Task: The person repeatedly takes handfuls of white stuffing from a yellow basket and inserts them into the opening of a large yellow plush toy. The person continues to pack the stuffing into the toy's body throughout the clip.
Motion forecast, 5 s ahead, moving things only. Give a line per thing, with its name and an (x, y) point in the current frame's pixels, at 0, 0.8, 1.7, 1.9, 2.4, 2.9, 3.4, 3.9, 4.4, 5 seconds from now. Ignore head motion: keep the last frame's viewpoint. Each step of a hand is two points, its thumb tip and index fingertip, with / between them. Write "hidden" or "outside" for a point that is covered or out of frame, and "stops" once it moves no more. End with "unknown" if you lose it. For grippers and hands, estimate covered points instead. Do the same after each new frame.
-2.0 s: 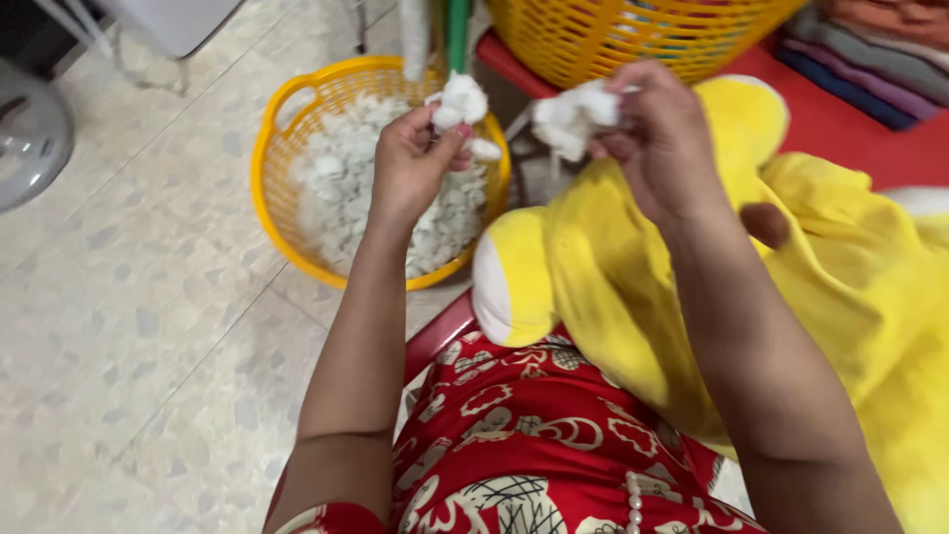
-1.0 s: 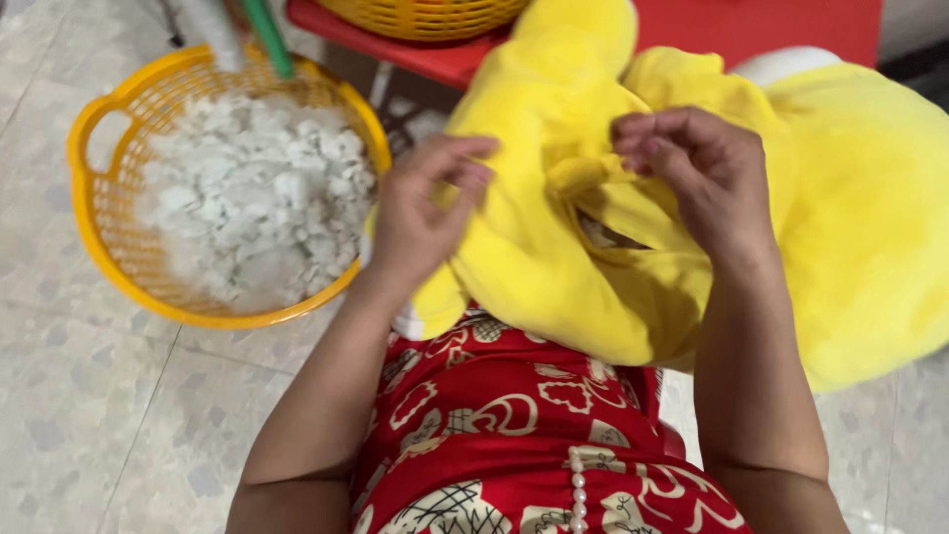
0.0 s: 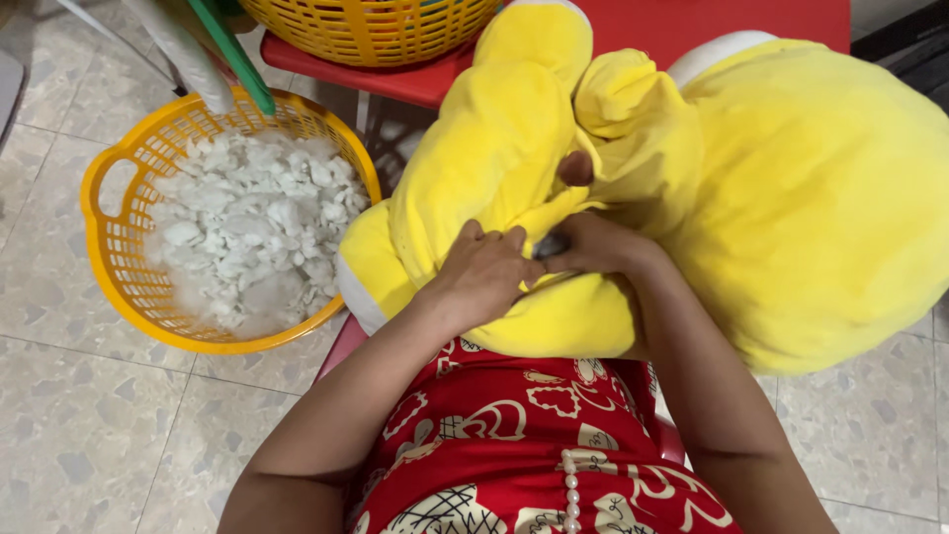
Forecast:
large yellow plush toy: (652, 200) (653, 184) (671, 187) stops
white stuffing clump: hidden (602, 219) (599, 210) (593, 216) (587, 217) (591, 216) (576, 202) (562, 191) (571, 204) (442, 151)
left hand: (509, 280)/(536, 284) (554, 259)/(550, 231) (573, 246)/(567, 205) (585, 250)/(569, 187) (565, 248)/(558, 206) (590, 243)/(606, 169) (576, 196)/(573, 183) (556, 185)/(562, 175) (560, 180)/(568, 192) (454, 147)/(453, 147)
right hand: (547, 274)/(545, 249) (583, 236)/(586, 216) (603, 200)/(604, 190) (597, 204)/(597, 192) (583, 201)/(580, 184) (608, 218)/(602, 165) (602, 247)/(595, 186) (587, 233)/(595, 172) (581, 208)/(579, 183) (536, 157)/(538, 145)

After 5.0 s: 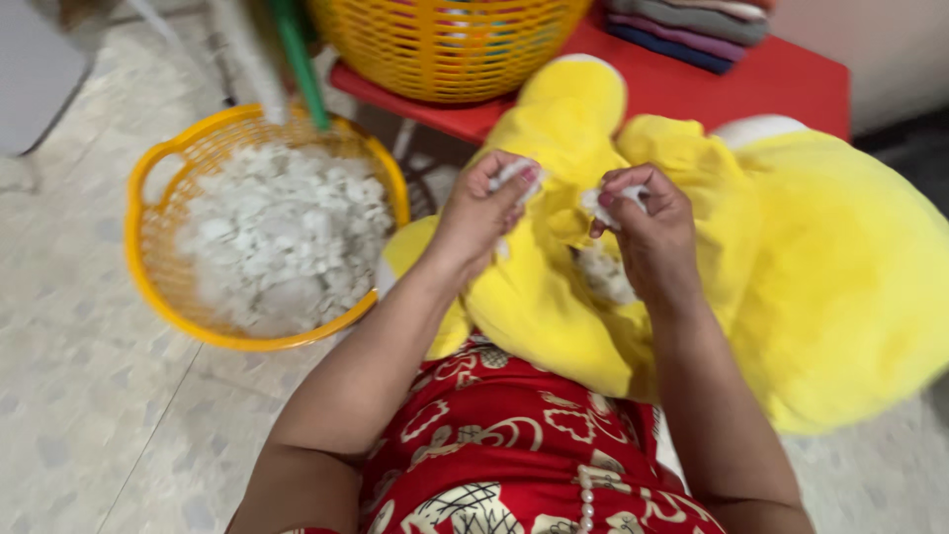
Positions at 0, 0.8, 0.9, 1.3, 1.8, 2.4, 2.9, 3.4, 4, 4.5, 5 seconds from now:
white stuffing clump: hidden hidden hidden hidden (637, 276) (655, 270) (632, 264) (598, 227) (527, 205) hidden hidden
left hand: (531, 176)/(530, 176) (290, 191)/(273, 189) (290, 187)/(273, 182) (430, 169)/(432, 147) (613, 277)/(621, 252) (619, 258)/(618, 252) (613, 222)/(639, 245) (597, 195)/(610, 208) (514, 155)/(526, 170) (240, 169)/(263, 178) (321, 148)/(327, 134)
right hand: (608, 197)/(613, 186) (346, 190)/(340, 156) (361, 184)/(354, 160) (578, 187)/(565, 170) (632, 307)/(650, 252) (670, 276)/(674, 267) (638, 293)/(662, 230) (639, 268)/(649, 236) (546, 215)/(540, 180) (314, 178)/(304, 140) (502, 181)/(489, 156)

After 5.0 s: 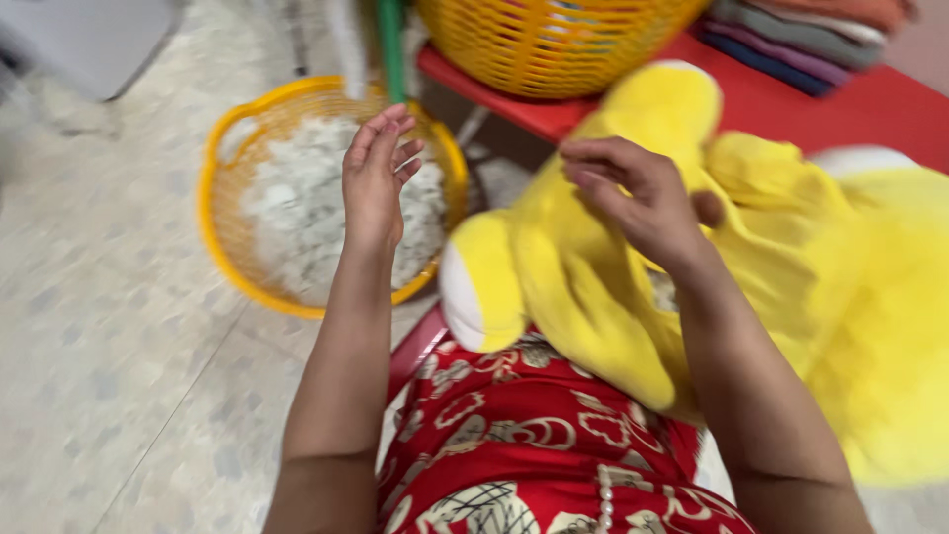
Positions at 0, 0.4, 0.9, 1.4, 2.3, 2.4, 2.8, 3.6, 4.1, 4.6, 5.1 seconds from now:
large yellow plush toy: (756, 282) (763, 270) (770, 274) (772, 280) (593, 166) stops
white stuffing clump: hidden (703, 292) (685, 286) (685, 290) (735, 278) (707, 258) (391, 138) (371, 168) (366, 185) hidden hidden
left hand: (393, 127)/(398, 112) (690, 323)/(694, 287) (658, 338)/(661, 251) (658, 338)/(667, 260) (705, 269)/(703, 249) (673, 244)/(678, 227) (355, 139)/(349, 122) (371, 176)/(366, 172) (355, 192)/(351, 191) (329, 191)/(314, 193) (364, 210)/(297, 208)
right hand: (584, 182)/(573, 154) (722, 306)/(722, 301) (655, 292)/(680, 263) (656, 305)/(667, 268) (732, 274)/(747, 252) (714, 251)/(725, 235) (432, 127)/(430, 112) (374, 174)/(371, 164) (381, 186)/(382, 178) (365, 174)/(370, 148) (354, 166)/(351, 124)

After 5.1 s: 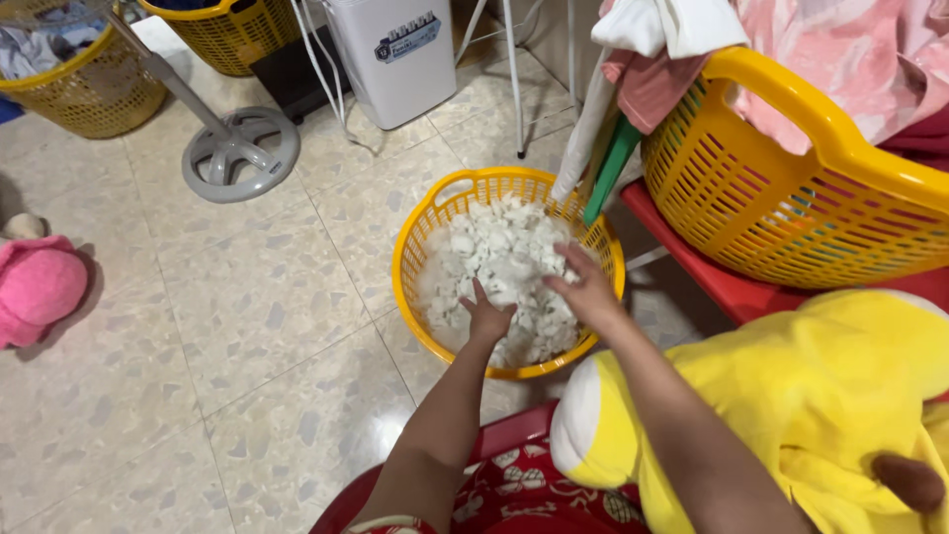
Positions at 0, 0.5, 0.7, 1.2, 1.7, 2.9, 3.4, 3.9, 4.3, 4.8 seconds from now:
large yellow plush toy: (816, 423) (816, 423) (816, 423) (816, 423) (816, 423) outside outside outside stops
white stuffing clump: hidden hidden hidden hidden hidden hidden (816, 532) outside (816, 385) (577, 269)
left hand: (520, 304)/(469, 276) (528, 327)/(493, 284) (539, 309)/(498, 275) (493, 241)/(463, 223) (526, 251)/(524, 242) (778, 528)/(812, 501) outside/(817, 498) outside (778, 385)/(799, 355) (523, 272)/(530, 258)
right hand: (544, 278)/(556, 243) (689, 345)/(688, 300) (668, 375)/(668, 336) (656, 365)/(653, 329) (822, 455)/(818, 414) outside/(818, 515) outside/(812, 517) outside (795, 413)/(801, 384) (569, 285)/(578, 260)

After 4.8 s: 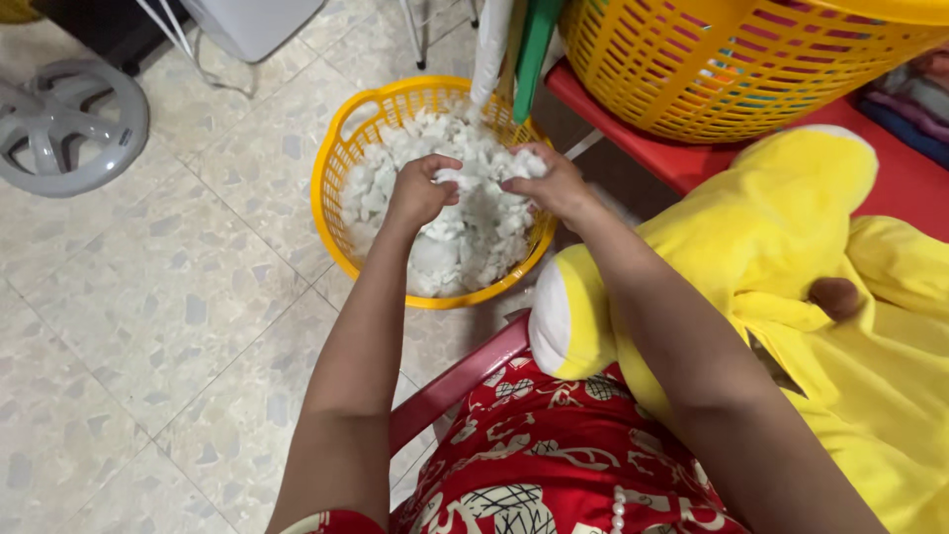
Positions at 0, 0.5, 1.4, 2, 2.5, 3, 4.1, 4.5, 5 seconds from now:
large yellow plush toy: (823, 349) (823, 349) (823, 349) (863, 374) (867, 375) (890, 382) (913, 404) (940, 406) (937, 409)
white stuffing clump: (512, 168) (514, 187) hidden hidden hidden hidden hidden hidden hidden
white stuffing clump: hidden hidden hidden hidden hidden (843, 360) (814, 349) (818, 355) (810, 358)
left hand: (455, 185)/(459, 168) (506, 194)/(503, 177) (515, 180)/(506, 153) (778, 390)/(786, 367) (755, 361)/(782, 324) (818, 387)/(855, 335) (813, 354)/(777, 340) (807, 340)/(782, 328) (819, 358)/(816, 341)
right hand: (506, 188)/(511, 157) (515, 182)/(507, 162) (570, 150)/(559, 132) (808, 378)/(816, 350) (786, 348)/(809, 316) (811, 375)/(831, 344) (775, 367)/(795, 353) (842, 368)/(847, 364) (808, 368)/(830, 343)

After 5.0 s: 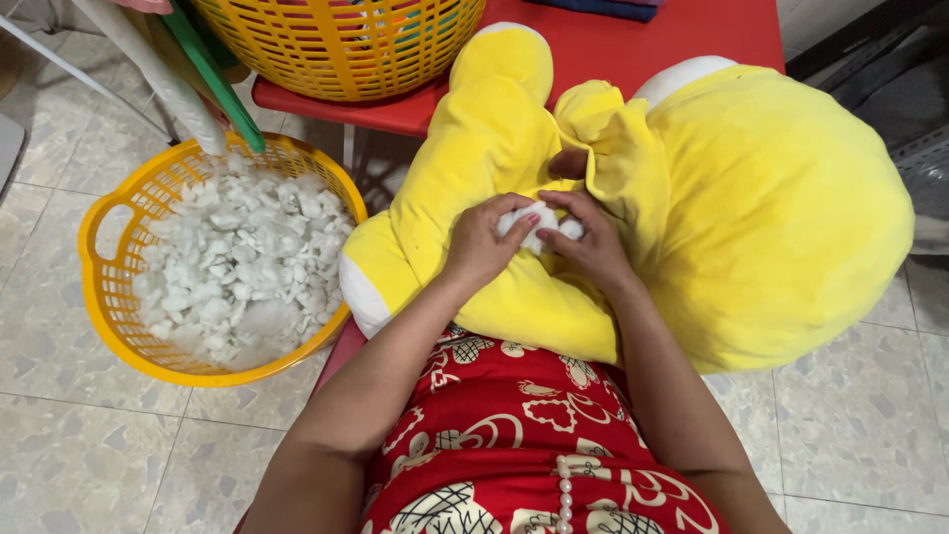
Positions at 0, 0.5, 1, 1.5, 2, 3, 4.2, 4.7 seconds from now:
white stuffing clump: (537, 225) (532, 218) (481, 207) (439, 205) (349, 195) hidden hidden hidden
left hand: (537, 222)/(533, 210) (508, 200)/(505, 195) (483, 197)/(481, 189) (452, 199)/(444, 186) (326, 204)/(313, 177) (258, 269)/(240, 270) (513, 273)/(511, 207) (542, 235)/(533, 196)
right hand: (543, 233)/(544, 205) (556, 225)/(557, 222) (542, 254)/(545, 231) (453, 218)/(444, 179) (358, 200)/(353, 169) (279, 233)/(262, 203) (532, 263)/(527, 207) (541, 222)/(547, 197)

